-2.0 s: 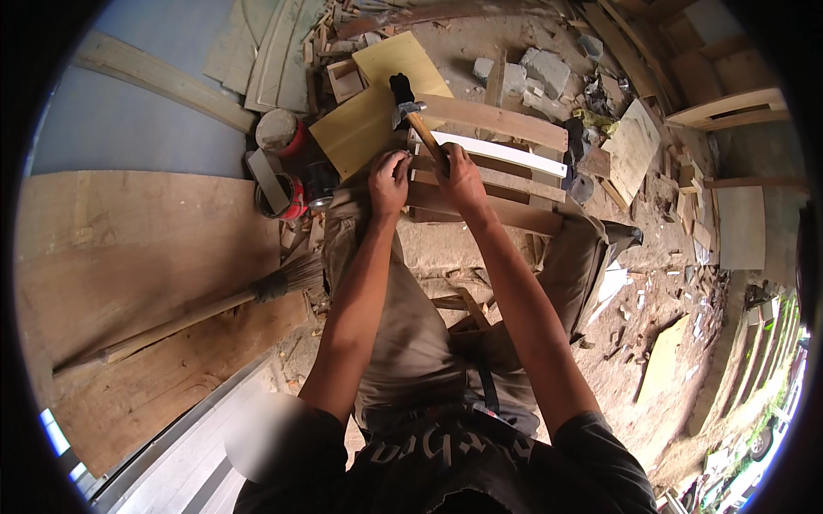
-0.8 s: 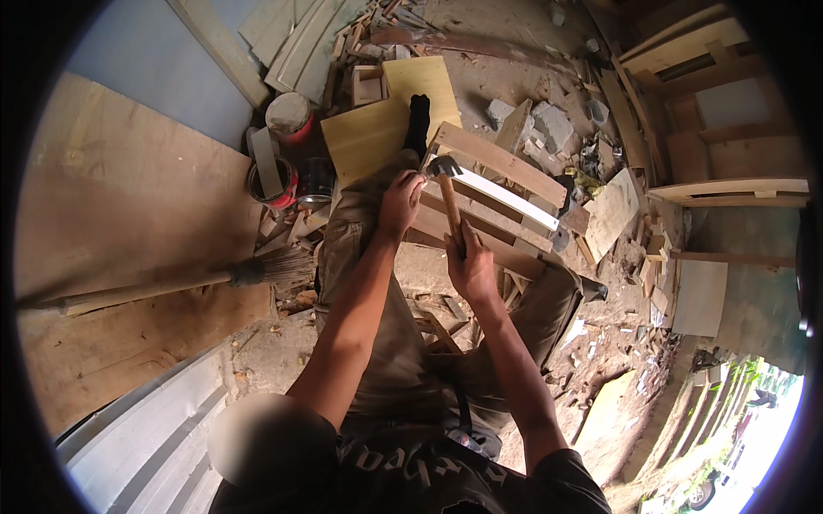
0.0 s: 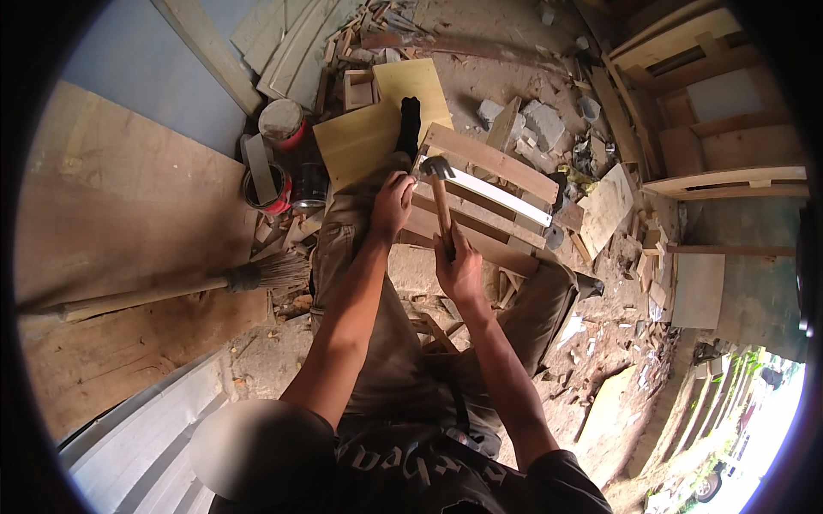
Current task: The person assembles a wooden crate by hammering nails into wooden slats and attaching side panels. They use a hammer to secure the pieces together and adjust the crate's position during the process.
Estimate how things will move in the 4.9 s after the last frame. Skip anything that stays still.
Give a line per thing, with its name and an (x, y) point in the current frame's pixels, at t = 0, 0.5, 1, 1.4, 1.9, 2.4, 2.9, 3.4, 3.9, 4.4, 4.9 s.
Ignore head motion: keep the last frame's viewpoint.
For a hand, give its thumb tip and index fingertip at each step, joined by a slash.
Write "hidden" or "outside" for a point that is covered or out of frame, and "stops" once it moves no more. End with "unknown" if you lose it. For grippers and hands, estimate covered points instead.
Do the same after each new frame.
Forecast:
claw hammer with wooden handle: (441, 199) (456, 199) (463, 218) (450, 207) (446, 197) (455, 203) (440, 199) (449, 204) (443, 202) (460, 213) (459, 211)
right hand: (439, 239)/(451, 224) (446, 240)/(462, 224) (452, 253)/(463, 242) (441, 247)/(455, 232) (446, 238)/(456, 222) (450, 242)/(460, 233) (438, 244)/(450, 227) (441, 246)/(456, 226) (438, 243)/(453, 223) (442, 250)/(453, 234) (446, 242)/(443, 249)

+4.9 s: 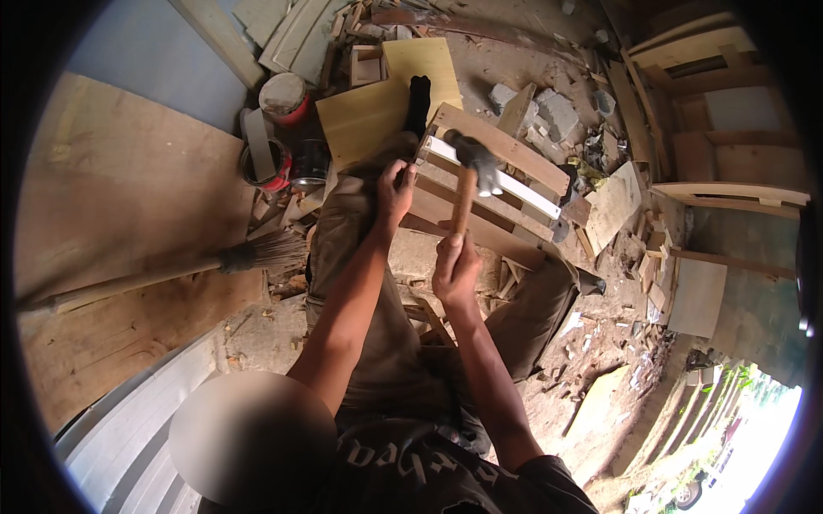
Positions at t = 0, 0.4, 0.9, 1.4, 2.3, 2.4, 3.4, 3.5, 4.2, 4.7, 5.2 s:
claw hammer with wooden handle: (464, 199) (458, 190) (456, 194) (451, 190) (447, 207) (448, 208) (435, 197) (446, 201) (470, 207) (467, 204) (453, 196)
right hand: (449, 231)/(445, 238) (451, 233)/(444, 232) (452, 239)/(447, 250) (448, 232)/(442, 246) (445, 242)/(437, 258) (445, 242)/(436, 259) (437, 233)/(432, 246) (444, 235)/(435, 247) (464, 233)/(443, 248) (461, 233)/(441, 247) (448, 230)/(436, 245)

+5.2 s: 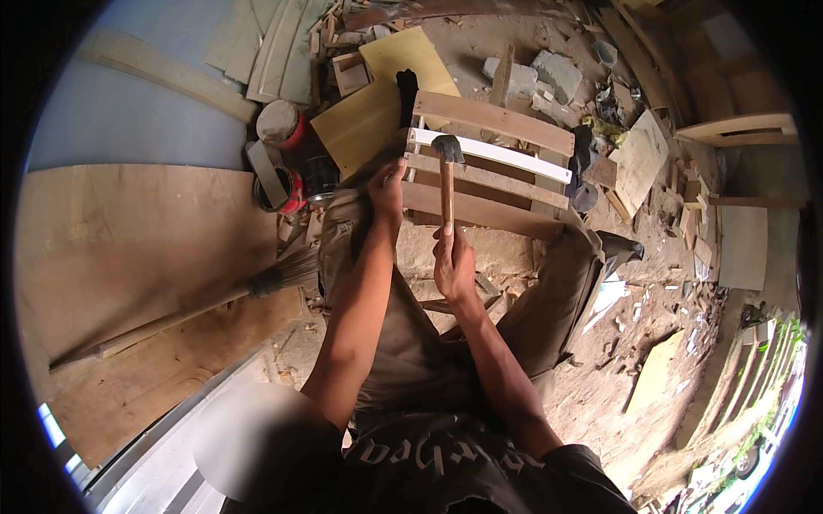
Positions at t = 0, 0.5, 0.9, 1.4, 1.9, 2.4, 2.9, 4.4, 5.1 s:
claw hammer with wooden handle: (447, 188) (442, 181) (443, 194) (444, 181) (445, 191) (465, 175) (444, 188) (441, 196) (433, 195)
left hand: (402, 162)/(402, 163) (406, 162)/(408, 162) (407, 164)/(409, 163) (405, 162)/(407, 162) (405, 162)/(407, 160) (404, 162)/(406, 161) (399, 161)/(406, 161) (386, 157)/(410, 162) (384, 156)/(406, 163)
right hand: (447, 224)/(442, 240) (439, 228)/(432, 242) (444, 232)/(443, 251) (434, 230)/(429, 241) (445, 230)/(444, 249) (437, 231)/(431, 239) (445, 231)/(442, 250) (433, 236)/(432, 246) (429, 242)/(428, 258)

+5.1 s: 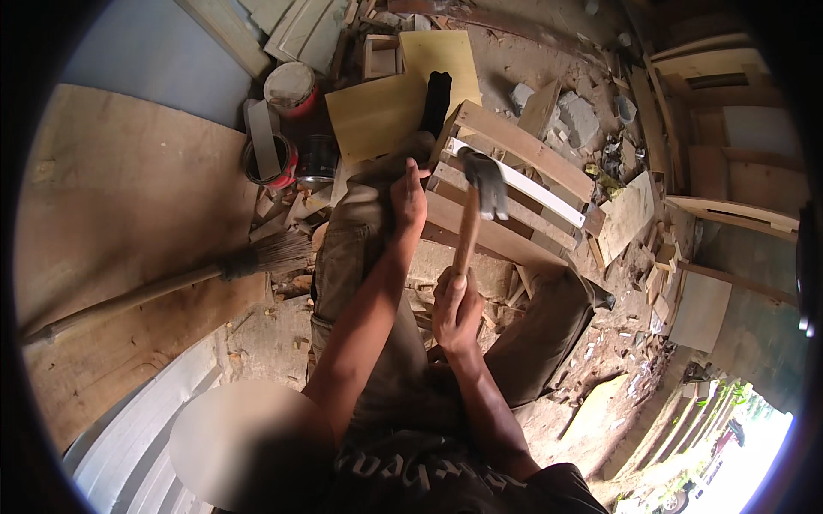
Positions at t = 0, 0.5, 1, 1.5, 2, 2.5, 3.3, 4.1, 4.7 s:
claw hammer with wooden handle: (469, 225) (474, 240) (554, 243) (567, 274) (588, 289) (600, 316) (549, 269) (550, 265) (539, 277)
slatted wooden crate: (509, 190) (509, 190) (512, 189) (536, 168) (629, 170) (639, 216) (504, 198) (507, 200) (513, 211)
left hand: (410, 161)/(426, 173) (408, 159)/(425, 169) (406, 184)/(400, 176) (506, 133)/(499, 128) (654, 131)/(643, 108) (729, 220)/(704, 169) (545, 212)/(529, 179) (453, 214)/(434, 191) (443, 237)/(440, 234)
right hand: (459, 274)/(444, 285) (452, 280)/(453, 298) (518, 267)/(506, 279) (533, 296)/(524, 305) (555, 307)/(541, 311) (569, 313)/(562, 310) (520, 281)/(519, 291) (546, 275)/(521, 287) (530, 283)/(515, 290)

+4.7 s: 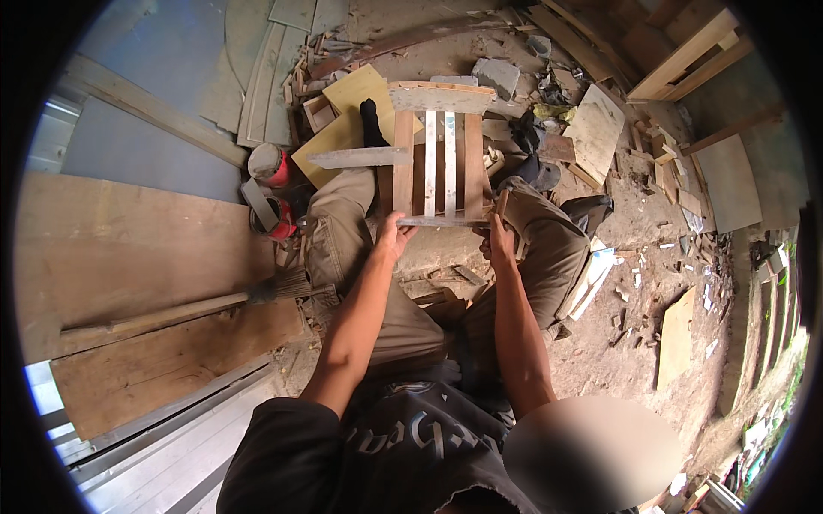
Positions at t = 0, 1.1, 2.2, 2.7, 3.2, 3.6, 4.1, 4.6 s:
claw hammer with wooden handle: (500, 206) (493, 198) (510, 224) (507, 226) (522, 215) (507, 192) (522, 176) (495, 137)
slatted wooden crate: (437, 161) (430, 145) (411, 113) (423, 145) (424, 121) (432, 128) (429, 119) (427, 131)
left hand: (402, 212)/(403, 213) (393, 207)/(396, 202) (399, 61)/(397, 32) (421, 101)/(447, 82) (408, 77)/(435, 49) (441, 111)/(465, 89) (422, 109)/(443, 84) (404, 135)/(442, 100)
right hand: (494, 214)/(487, 228) (480, 217)/(480, 227) (500, 270)/(498, 273) (495, 266)/(495, 270) (504, 257)/(501, 264) (499, 237)/(500, 243) (509, 216)/(510, 223) (483, 178)/(491, 181)

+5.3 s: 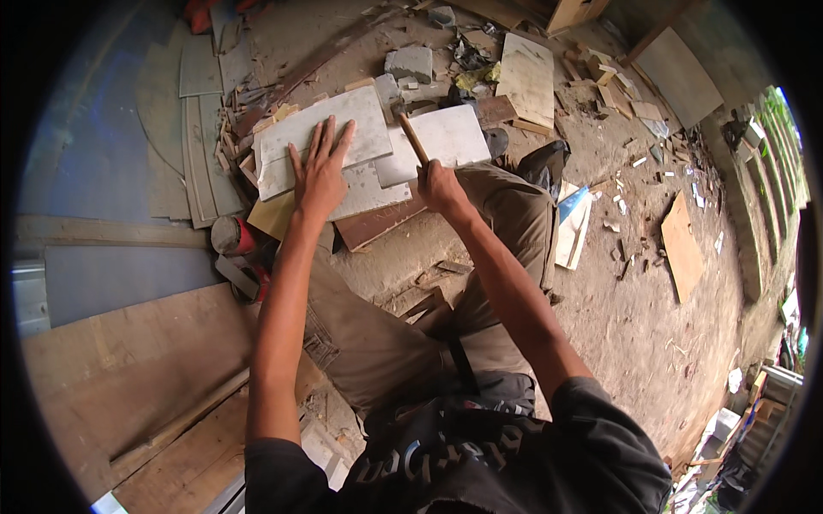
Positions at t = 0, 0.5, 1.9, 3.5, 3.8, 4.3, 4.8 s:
claw hammer with wooden handle: (411, 136) (444, 107) (472, 150) (414, 125) (422, 134) (453, 135) (430, 138)
slatted wooden crate: (354, 154) (352, 153) (350, 160) (374, 195) stops
left hand: (327, 173)/(350, 125) (323, 173)/(345, 126) (263, 147)/(254, 160) (318, 200)/(316, 216) (328, 228)/(315, 226) stops
right hand: (419, 169)/(431, 173) (435, 152)/(444, 158) (448, 189)/(461, 190) (432, 150)/(442, 134) (437, 160)/(450, 150) (448, 182)/(472, 170) (451, 175)/(461, 164)

